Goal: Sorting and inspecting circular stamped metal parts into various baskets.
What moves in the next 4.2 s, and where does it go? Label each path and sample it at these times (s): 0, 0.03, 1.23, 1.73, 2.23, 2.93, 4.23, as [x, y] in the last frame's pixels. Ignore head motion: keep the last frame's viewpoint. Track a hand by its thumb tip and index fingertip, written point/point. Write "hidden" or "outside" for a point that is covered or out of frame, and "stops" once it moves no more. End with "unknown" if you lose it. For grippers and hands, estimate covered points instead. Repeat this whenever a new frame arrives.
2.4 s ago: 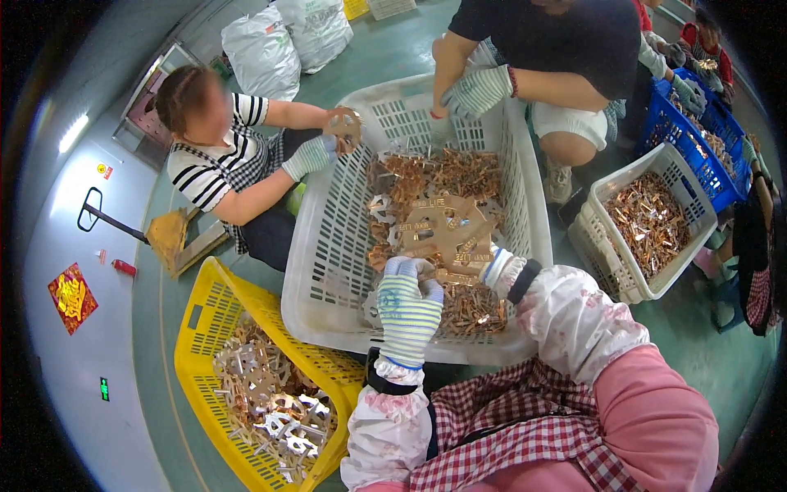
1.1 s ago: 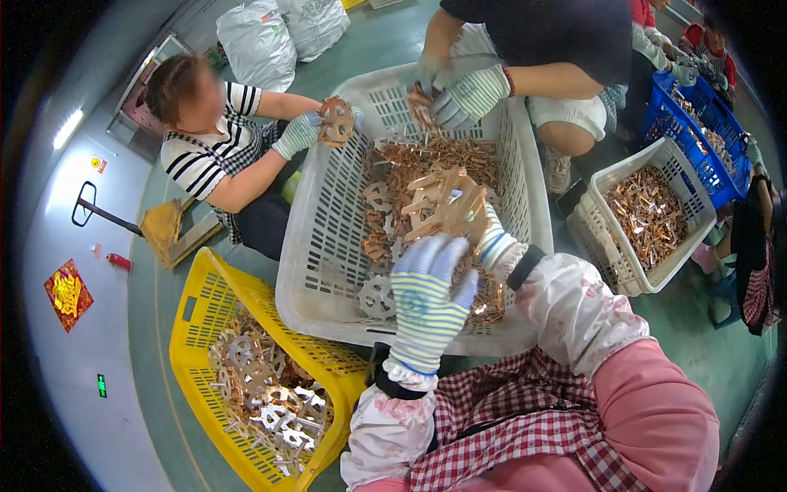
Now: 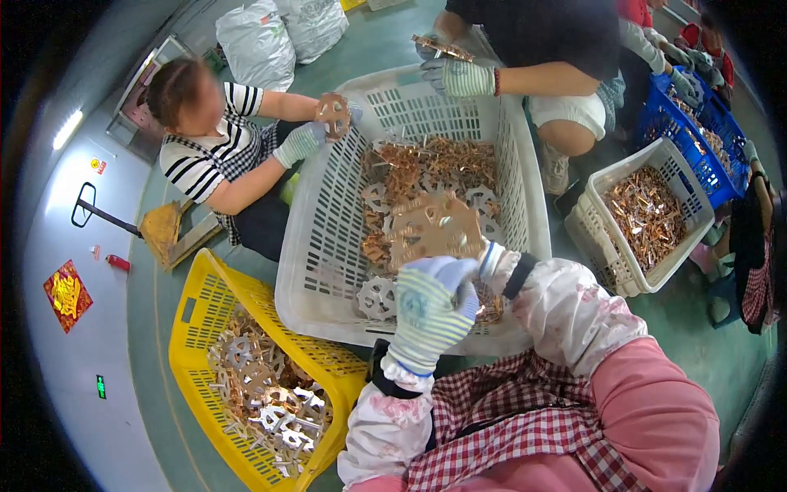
round copper stamped plate: [435, 231] [438, 224] [453, 228] [457, 264] [451, 250] [463, 226] [451, 258]
left hand: [459, 289]/[460, 275] [454, 283]/[454, 263] [423, 253]/[412, 244] [427, 286]/[416, 276] [438, 277]/[414, 273] [408, 258]/[404, 284] [430, 269]/[405, 265]
right hand: [421, 228]/[409, 224] [422, 228]/[411, 223] [440, 241]/[417, 231] [445, 238]/[418, 247] [429, 278]/[409, 271] [466, 199]/[451, 206] [444, 262]/[422, 238]

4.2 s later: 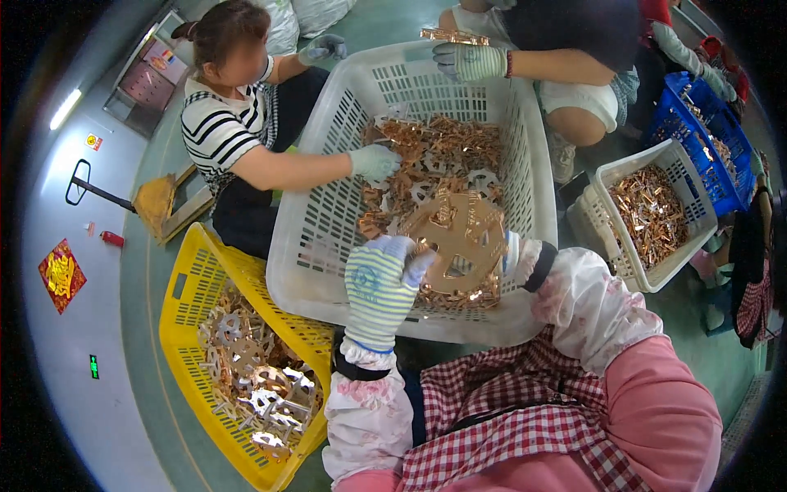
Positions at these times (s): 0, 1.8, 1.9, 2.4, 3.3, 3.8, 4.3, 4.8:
round copper stamped plate: [455, 241] [460, 257] [458, 258] [462, 250] [453, 262] [456, 234] [456, 250] [458, 252]
left hand: [434, 251]/[407, 246] [420, 254]/[399, 243] [417, 255]/[397, 244] [411, 257]/[416, 242] [406, 239]/[400, 236] [394, 239]/[383, 223] [407, 239]/[408, 224] [409, 244]/[412, 228]
right hand: [448, 245]/[425, 218] [454, 236]/[434, 232] [449, 236]/[432, 236] [445, 229]/[434, 233] [441, 244]/[434, 249] [459, 217]/[447, 214] [456, 223]/[444, 225] [447, 224]/[435, 230]

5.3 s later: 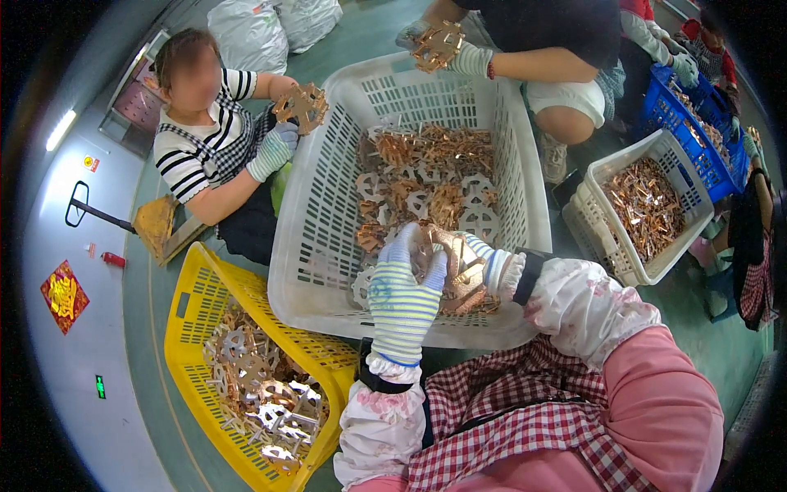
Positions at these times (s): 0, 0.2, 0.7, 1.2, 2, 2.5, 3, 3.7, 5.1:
round copper stamped plate: [455, 271] [456, 273] [454, 285] [455, 286] [453, 276] [454, 263] [456, 219] [453, 214] [462, 201]
left hand: [436, 253]/[413, 229] [439, 253]/[424, 231] [413, 251]/[420, 239] [412, 253]/[418, 241] [429, 246]/[420, 234] [418, 249]/[407, 235] [385, 236]/[379, 241] [391, 229]/[395, 218] [401, 230]/[401, 220]
right hand: [430, 236]/[418, 245] [428, 239]/[417, 248] [437, 252]/[427, 262] [447, 252]/[426, 252] [440, 250]/[428, 257] [439, 253]/[426, 256] [457, 226]/[436, 226] [429, 211]/[412, 212] [434, 211]/[414, 204]

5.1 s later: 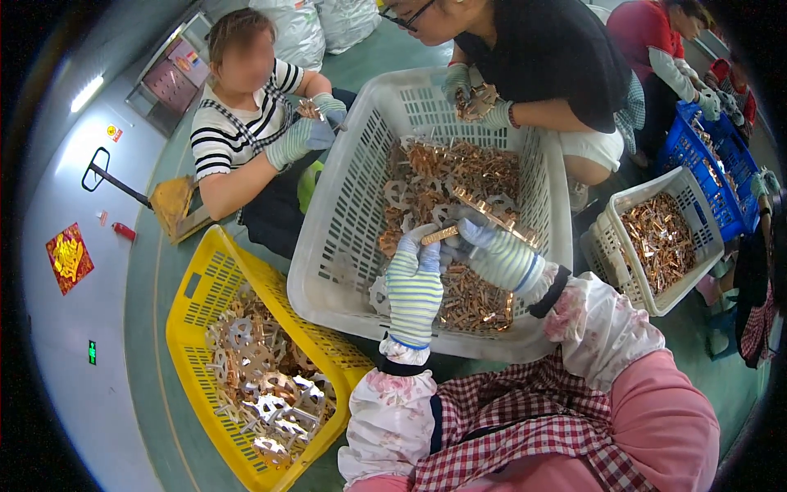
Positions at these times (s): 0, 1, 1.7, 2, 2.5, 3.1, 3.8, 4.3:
round copper stamped plate: [494, 216] [490, 222] [487, 225] [485, 227] [483, 232] [479, 239] [474, 244] [466, 251]
left hand: [434, 238]/[433, 229] [423, 240]/[426, 226] [420, 241]/[425, 228] [420, 242]/[424, 228] [422, 242]/[426, 227] [421, 246]/[422, 224] [420, 245]/[420, 225] [418, 245]/[403, 225]
right hand: [469, 223]/[448, 214] [461, 235]/[440, 219] [458, 240]/[433, 223] [456, 240]/[439, 223] [482, 205]/[452, 201] [479, 220]/[462, 211] [475, 231]/[457, 227] [442, 259]/[432, 238]

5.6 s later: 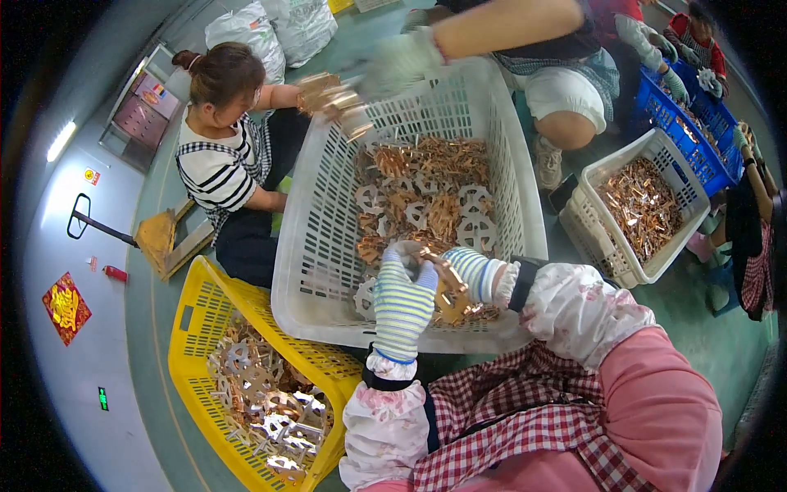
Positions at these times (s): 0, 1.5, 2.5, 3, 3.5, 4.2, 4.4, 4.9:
round copper stamped plate: [445, 283] [441, 286] [445, 224] [219, 365] hidden hidden hidden hidden
round copper plate with silver back: hidden hidden hidden hidden hidden hidden [412, 215] [374, 181]
left hand: [431, 263]/[418, 247] [435, 266]/[427, 260] [404, 244]/[401, 234] [231, 341]/[234, 327] [287, 295]/[293, 276] [318, 275]/[322, 258] [343, 258]/[344, 247] [373, 232]/[396, 226]
right hand: [430, 275]/[426, 273] [445, 276]/[444, 265] [443, 257]/[432, 236] [422, 194]/[414, 162] [444, 259]/[447, 239] [435, 248]/[450, 238] [422, 202]/[428, 212] [405, 285]/[411, 248]

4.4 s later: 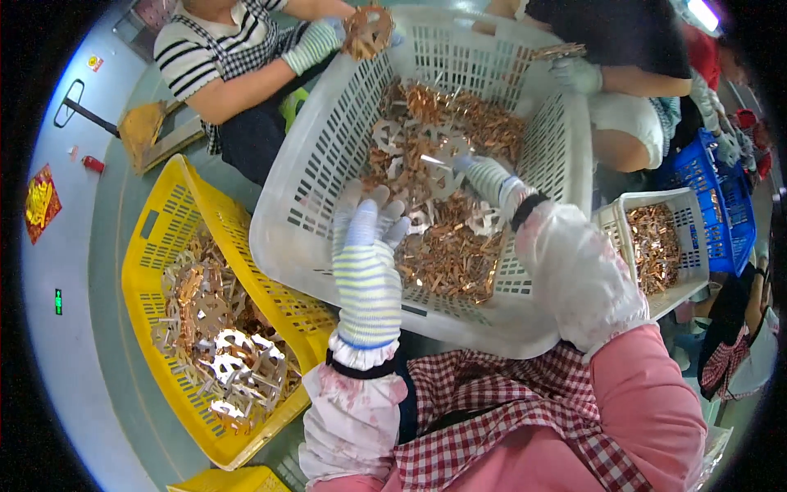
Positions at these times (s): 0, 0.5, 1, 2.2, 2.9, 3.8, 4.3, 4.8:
round copper plate with lettered strips: hidden [448, 197] [418, 191] [361, 197] [399, 201] [381, 193] [378, 191] [353, 211]
round copper plate with silver back: [443, 169] [437, 117] [450, 126] [522, 144] [500, 170] [496, 168] [509, 169] [481, 175]
left hand: [371, 201]/[371, 185] [411, 178]/[435, 178] [382, 186]/[426, 177] [337, 187]/[365, 165] [381, 180]/[423, 160] [365, 194]/[401, 179] [356, 200]/[380, 179] [341, 211]/[374, 181]
right hand: [459, 157]/[460, 170] [439, 256]/[455, 213] [487, 175]/[486, 153] [547, 135]/[525, 136] [487, 198]/[472, 172] [478, 213]/[456, 177] [460, 213]/[453, 186] [456, 220]/[450, 177]

